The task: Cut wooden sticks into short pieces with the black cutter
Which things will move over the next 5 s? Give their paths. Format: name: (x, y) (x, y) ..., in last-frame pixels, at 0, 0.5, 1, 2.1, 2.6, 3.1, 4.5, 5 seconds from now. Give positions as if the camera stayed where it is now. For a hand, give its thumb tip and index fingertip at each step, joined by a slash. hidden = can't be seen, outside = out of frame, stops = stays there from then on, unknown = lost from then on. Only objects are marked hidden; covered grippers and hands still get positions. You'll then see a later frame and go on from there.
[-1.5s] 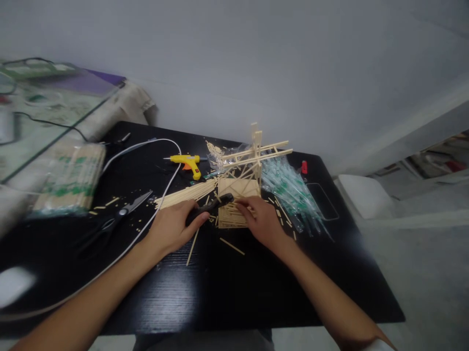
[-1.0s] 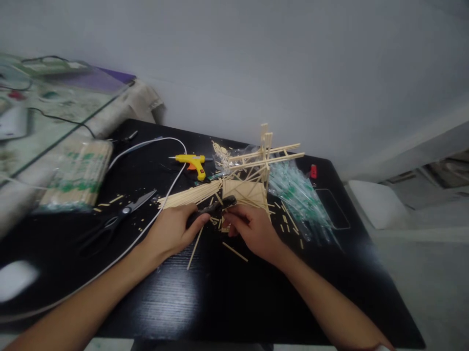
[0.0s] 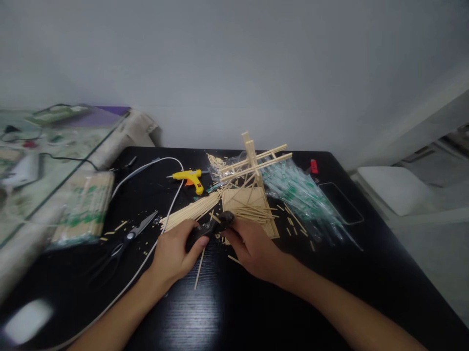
black cutter: (209, 227) (208, 221) (206, 229) (207, 235) (209, 235) (204, 228) (200, 215) (203, 217)
thin wooden stick: (218, 220) (217, 221) (214, 223) (230, 245) (235, 255) (238, 250) (241, 206) hidden
left hand: (203, 235)/(200, 231) (201, 232)/(199, 229) (201, 236)/(201, 231) (207, 237)/(202, 249) (206, 240)/(197, 256) (206, 227)/(196, 243) (198, 219)/(192, 238) (209, 227)/(201, 233)
right hand: (223, 230)/(219, 234) (224, 229)/(220, 228) (225, 234)/(229, 250) (230, 254)/(222, 216) (227, 255)/(215, 231) (230, 246)/(219, 215) (252, 214)/(247, 213) (245, 212)/(244, 213)

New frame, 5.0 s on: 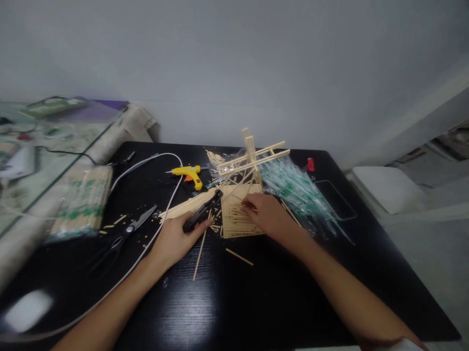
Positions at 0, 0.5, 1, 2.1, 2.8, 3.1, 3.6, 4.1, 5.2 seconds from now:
black cutter: (202, 212) (208, 217) (206, 216) hidden (200, 218) (204, 220) (207, 224) stops
long wooden stick: (202, 248) (202, 248) (202, 248) (188, 275) (228, 214) (228, 217) hidden hidden hidden
left hand: (208, 221)/(199, 227) (206, 229)/(199, 232) (198, 228)/(197, 228) unknown
right hand: (243, 207)/(242, 208) (223, 265)/(224, 260) (215, 283)/(215, 275) (215, 261)/(200, 260) (228, 217)/(216, 214) (226, 220)/(219, 226) (222, 221)/(222, 220) (220, 222)/(223, 224) (221, 221)/(227, 231)

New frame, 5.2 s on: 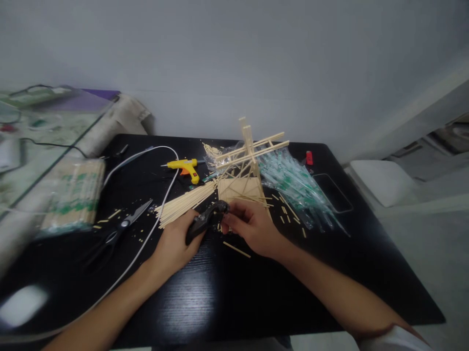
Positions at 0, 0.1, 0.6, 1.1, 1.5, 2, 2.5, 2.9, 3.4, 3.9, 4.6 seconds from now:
right hand: (217, 214)/(223, 225) (218, 214)/(224, 225) (218, 213)/(223, 224) (217, 217)/(221, 222) (217, 222)/(223, 231) (217, 221)/(224, 234) (217, 219)/(223, 231) (217, 218)/(223, 232) (218, 218)/(219, 233) (219, 219)/(220, 235) (219, 215)/(220, 230)

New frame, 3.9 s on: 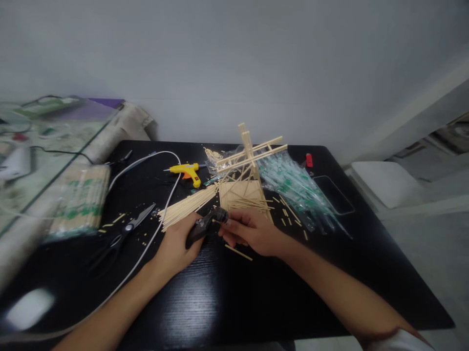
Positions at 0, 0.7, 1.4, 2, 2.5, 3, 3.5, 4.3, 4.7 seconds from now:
black cutter: (204, 225) (205, 223) (198, 210) (200, 213) (203, 215) (200, 210) (199, 212) (198, 214) (199, 221)
long wooden stick: hidden hidden (221, 218) (249, 237) (242, 254) (238, 258) (236, 259) (241, 251) (241, 253)
left hand: (200, 230)/(205, 231) (200, 230)/(198, 236) (208, 221)/(200, 237) (211, 223)/(217, 233) (212, 226)/(208, 243) (210, 221)/(205, 240) (209, 219)/(213, 237) (214, 225)/(214, 241) (215, 231)/(217, 246)
right hand: (220, 221)/(222, 238) (221, 217)/(222, 233) (222, 214)/(218, 227) (227, 210)/(217, 205) (225, 212)/(224, 204) (222, 215)/(225, 204) (223, 214)/(224, 205) (223, 213)/(222, 209) (222, 215)/(223, 210)

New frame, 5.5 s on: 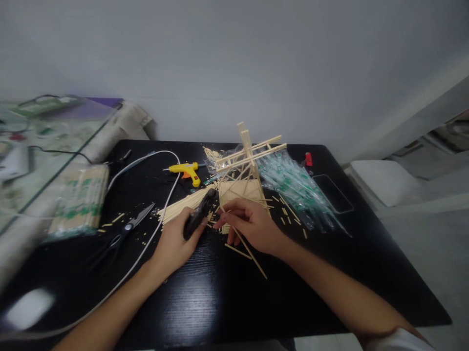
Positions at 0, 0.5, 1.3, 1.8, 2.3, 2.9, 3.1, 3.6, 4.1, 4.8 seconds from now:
black cutter: (200, 213) (185, 206) (189, 208) (190, 208) (192, 209) (194, 210) (192, 209) (190, 204) (188, 203) (187, 208)
long wooden stick: (243, 243) (219, 229) (219, 230) (220, 232) (219, 232) (234, 241) (242, 245) (254, 249) (233, 202) (215, 235)
left hand: (205, 221)/(200, 223) (208, 222)/(207, 223) (208, 224)/(206, 228) (208, 223)/(205, 228) (207, 224)/(205, 230) (208, 227)/(206, 232) (207, 225)/(205, 231) (204, 216)/(202, 216) (204, 216)/(203, 218) (208, 221)/(205, 226)
right hand: (220, 215)/(220, 215) (211, 232)/(212, 232) (212, 233)/(213, 232) (212, 234)/(212, 234) (212, 234)/(212, 232) (211, 232)/(215, 231) (214, 226)/(217, 227) (224, 216)/(216, 208) (233, 213)/(231, 211) (225, 263)/(231, 265)

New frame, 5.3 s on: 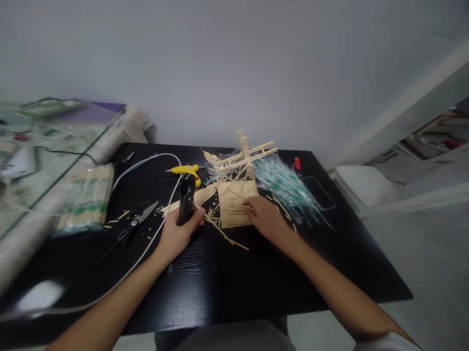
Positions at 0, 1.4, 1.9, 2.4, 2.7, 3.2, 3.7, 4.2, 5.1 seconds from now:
black cutter: (186, 199) (190, 199) (196, 204) (214, 233) (207, 238) (206, 244) (177, 237) (189, 252) (196, 252)
long wooden stick: (218, 228) (215, 240) (215, 242) (220, 242) (215, 242) (212, 239) (208, 236) stops
short wooden stick: (238, 245) (223, 248) (220, 258) hidden hidden hidden hidden hidden hidden
left hand: (206, 209)/(201, 217) (207, 211)/(203, 221) (212, 215)/(207, 225) (212, 239)/(217, 236) (207, 244)/(213, 236) (202, 249)/(212, 238) (189, 247)/(189, 234) (176, 261)/(180, 240) (177, 262)/(179, 258)
right hand: (246, 209)/(243, 206) (223, 261)/(220, 249) (216, 265)/(218, 255) (216, 250)/(217, 251) (214, 249)/(213, 249) (214, 250)/(212, 239) (214, 251)/(212, 232) (216, 251)/(213, 225) (220, 249)/(211, 229)

